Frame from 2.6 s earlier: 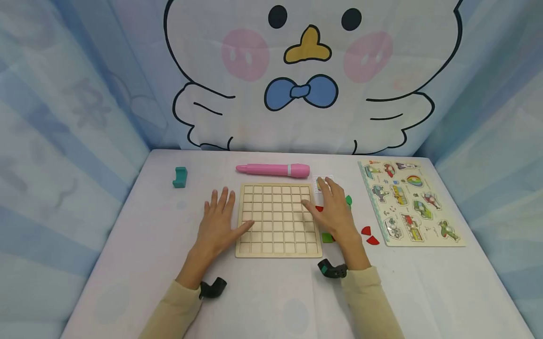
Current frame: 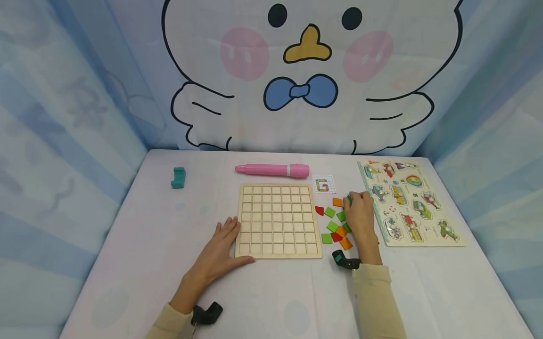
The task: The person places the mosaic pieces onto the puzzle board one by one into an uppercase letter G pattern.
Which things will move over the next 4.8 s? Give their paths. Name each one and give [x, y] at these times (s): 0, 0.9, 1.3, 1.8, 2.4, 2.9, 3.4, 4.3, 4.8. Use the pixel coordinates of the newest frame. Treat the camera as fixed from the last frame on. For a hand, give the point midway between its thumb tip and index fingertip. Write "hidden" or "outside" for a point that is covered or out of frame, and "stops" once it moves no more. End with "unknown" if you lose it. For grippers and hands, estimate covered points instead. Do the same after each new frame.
dark green quarter-circle tile: [350, 199] [348, 198] [348, 198] [348, 196] [344, 194] [341, 191] [333, 189] [298, 184] [279, 186]
right hand: [349, 196] [346, 196] [347, 197] [347, 194] [345, 192] [341, 189] [333, 187] [299, 182] [281, 185]

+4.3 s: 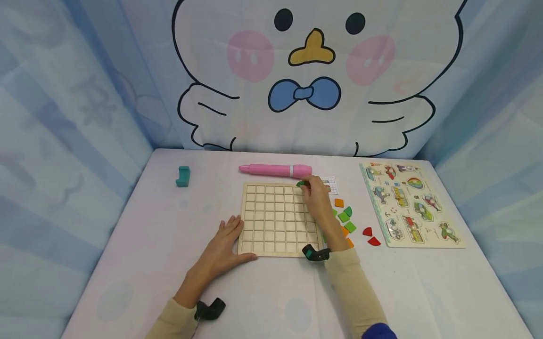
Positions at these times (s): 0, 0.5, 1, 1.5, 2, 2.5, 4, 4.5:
dark green quarter-circle tile: [301, 184] [283, 186] [266, 190] [261, 196] stops
right hand: [302, 182] [284, 184] [268, 189] [263, 194] [262, 194] [262, 195] [277, 192] [286, 193]

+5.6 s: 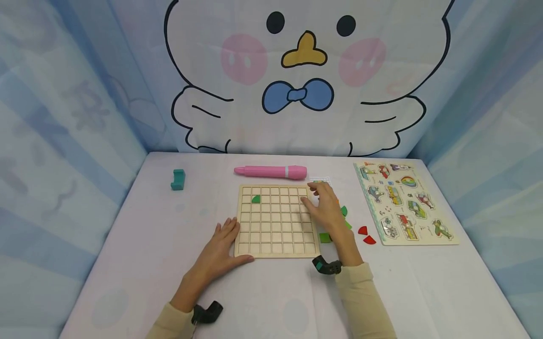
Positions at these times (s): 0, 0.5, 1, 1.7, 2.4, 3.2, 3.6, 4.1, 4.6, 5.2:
light green square tile: [327, 213] [327, 213] [327, 213] [328, 211] [327, 209] [326, 205] [319, 200] [309, 196] [298, 193] [282, 192]
right hand: [307, 191] [318, 191] [325, 196] [325, 210] [324, 210] [325, 204] [320, 199] [310, 196] [299, 193] [285, 192]

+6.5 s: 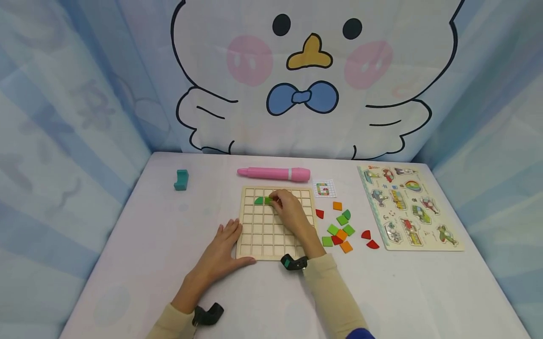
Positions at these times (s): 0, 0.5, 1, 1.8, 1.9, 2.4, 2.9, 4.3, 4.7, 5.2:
right hand: [271, 199] [271, 199] [271, 199] [278, 198] [280, 198] [286, 198] [297, 195] [335, 195] [336, 199] [337, 203]

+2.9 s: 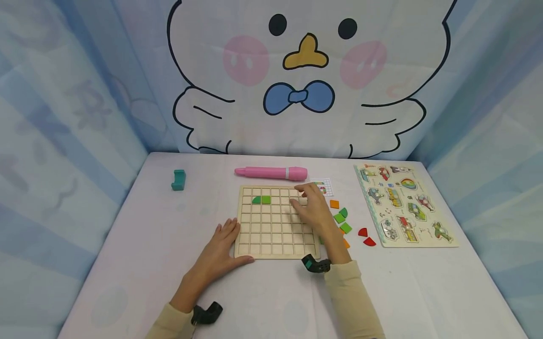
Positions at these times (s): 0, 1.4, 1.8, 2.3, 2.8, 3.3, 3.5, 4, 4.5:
orange square tile: [334, 204] [334, 204] [334, 204] [334, 203] [335, 202] [333, 200] [329, 199] [321, 195] [313, 194]
right hand: [294, 194] [332, 194] [333, 198] [334, 201] [333, 202] [333, 198] [330, 196] [322, 193] [315, 192]

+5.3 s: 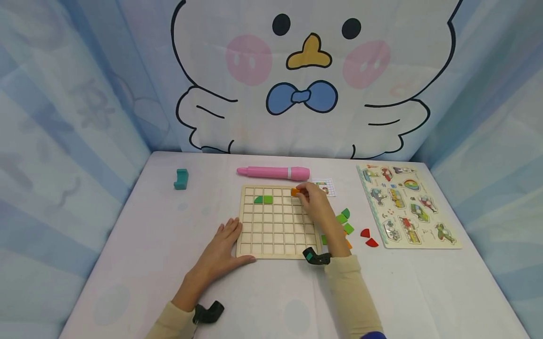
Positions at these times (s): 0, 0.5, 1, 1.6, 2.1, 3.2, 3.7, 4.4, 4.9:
orange square tile: [295, 192] [284, 193] [280, 198] stops
right hand: [298, 191] [287, 192] [283, 195] [280, 197] [280, 198] [284, 195] [292, 196] [300, 196] [314, 195]

